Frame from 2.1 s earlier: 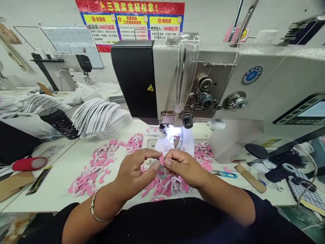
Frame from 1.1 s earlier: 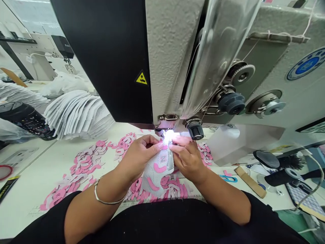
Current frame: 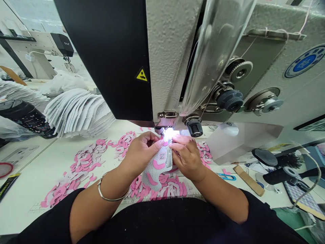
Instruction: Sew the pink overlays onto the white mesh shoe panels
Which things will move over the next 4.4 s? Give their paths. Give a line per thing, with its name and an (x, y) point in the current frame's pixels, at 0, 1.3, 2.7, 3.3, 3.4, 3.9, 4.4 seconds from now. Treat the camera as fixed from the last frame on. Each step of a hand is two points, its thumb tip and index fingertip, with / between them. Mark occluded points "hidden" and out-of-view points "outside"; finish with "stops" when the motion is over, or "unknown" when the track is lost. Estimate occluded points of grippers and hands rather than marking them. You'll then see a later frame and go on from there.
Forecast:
white mesh shoe panel with pink trim: (159, 163) (158, 168) (160, 164) (155, 158) (153, 157) (158, 154) (161, 157)
left hand: (164, 140)/(159, 143) (166, 143)/(162, 143) (166, 139)/(165, 139) (158, 148)/(159, 147) (154, 149)/(155, 149) (153, 146)/(149, 138) (157, 152)/(159, 144)
right hand: (173, 150)/(168, 146) (173, 150)/(166, 146) (173, 145)/(167, 141) (171, 146)/(166, 138) stops

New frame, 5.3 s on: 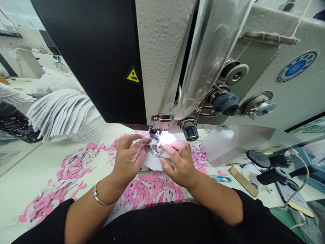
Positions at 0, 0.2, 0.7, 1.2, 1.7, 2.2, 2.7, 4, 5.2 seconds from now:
white mesh shoe panel with pink trim: (155, 156) (154, 156) (156, 157) (155, 156) (155, 157) (147, 163) (154, 165) (156, 172) (153, 164)
curved pink overlay: hidden hidden hidden hidden hidden hidden (189, 150) (160, 150) (161, 150)
left hand: (144, 147)/(149, 139) (143, 151)/(148, 141) (147, 153)/(152, 145) (147, 154)/(150, 147) (148, 153)/(149, 147) (148, 149)/(144, 150) (154, 150)/(151, 149) (159, 151)/(157, 155) (159, 151)/(159, 154)
right hand: (163, 159)/(161, 145) (164, 159)/(161, 146) (161, 163)/(160, 148) (160, 164)/(160, 147) (161, 161)/(160, 147) (192, 142)/(192, 141) (188, 147)/(191, 144) (166, 154)/(161, 152) (166, 146)/(168, 149)

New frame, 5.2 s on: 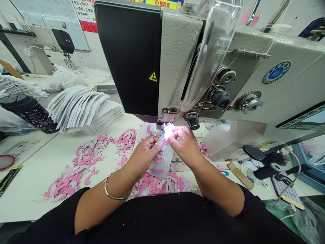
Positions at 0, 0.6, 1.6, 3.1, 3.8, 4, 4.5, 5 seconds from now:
white mesh shoe panel with pink trim: (158, 152) (162, 154) (155, 147) (156, 145) (168, 135) (168, 135) (167, 135) (166, 136)
curved pink overlay: (166, 141) (167, 140) (166, 134) hidden hidden hidden hidden hidden
left hand: (165, 141)/(164, 144) (166, 138)/(163, 142) (166, 135)/(165, 135) (165, 135)/(162, 135) (167, 144)/(168, 134) (163, 144)/(169, 135) (160, 142)/(168, 135) (157, 141)/(164, 135)
right hand: (170, 138)/(172, 141) (173, 140)/(171, 136) (172, 143)/(166, 137) (172, 141)/(166, 135) (176, 138)/(173, 134) (176, 140)/(172, 133) (175, 142)/(169, 135) (171, 147)/(166, 137)

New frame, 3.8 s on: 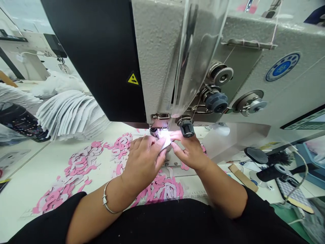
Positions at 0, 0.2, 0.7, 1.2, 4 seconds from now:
white mesh shoe panel with pink trim: (164, 141) (164, 140) (163, 142) (161, 143) (154, 127)
left hand: (162, 150)/(164, 140) (159, 150)/(164, 140) (156, 148)/(163, 141) (152, 148)/(159, 141) (80, 169)/(85, 164)
right hand: (172, 144)/(169, 139) (173, 145)/(168, 138) (172, 148)/(165, 141) (167, 153)/(161, 142) (163, 130)/(162, 129)

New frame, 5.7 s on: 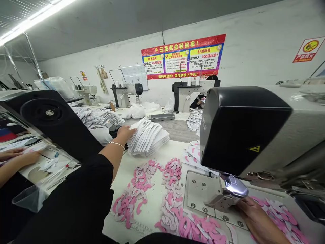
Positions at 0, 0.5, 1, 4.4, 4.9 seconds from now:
white mesh shoe panel with silver trim: (140, 126) (153, 139) (211, 229) (269, 225) (269, 225)
bunch of white mesh shoe panels: (142, 134) (142, 134) (142, 134) hidden (110, 178)
left hand: (134, 126)/(131, 124) (130, 153)/(128, 149) outside unknown
right hand: (234, 197)/(227, 188) (240, 198)/(235, 194) (262, 241)/(244, 220) (277, 227)/(275, 215) (277, 227)/(276, 217)

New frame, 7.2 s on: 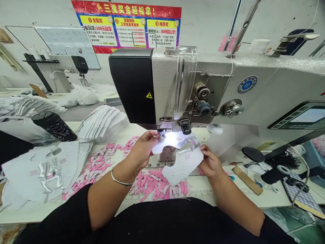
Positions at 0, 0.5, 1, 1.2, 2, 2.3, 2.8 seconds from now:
white mesh shoe panel with silver trim: (182, 152) (184, 152) (184, 146) (184, 146) (181, 142) (168, 140) (169, 141)
curved pink overlay: hidden hidden (139, 166) (139, 167) (150, 141) (158, 143) (159, 146)
left hand: (162, 137)/(158, 135) (142, 141)/(143, 143) (138, 170)/(138, 170) (138, 169)/(137, 172) (156, 144)/(152, 145) (160, 141)/(157, 144) (161, 144)/(156, 146)
right hand: (201, 151)/(203, 149) (204, 156)/(206, 159) (189, 181)/(185, 182) (188, 181)/(184, 181) (170, 154)/(165, 152) (168, 150)/(164, 146) (168, 151)/(164, 148)

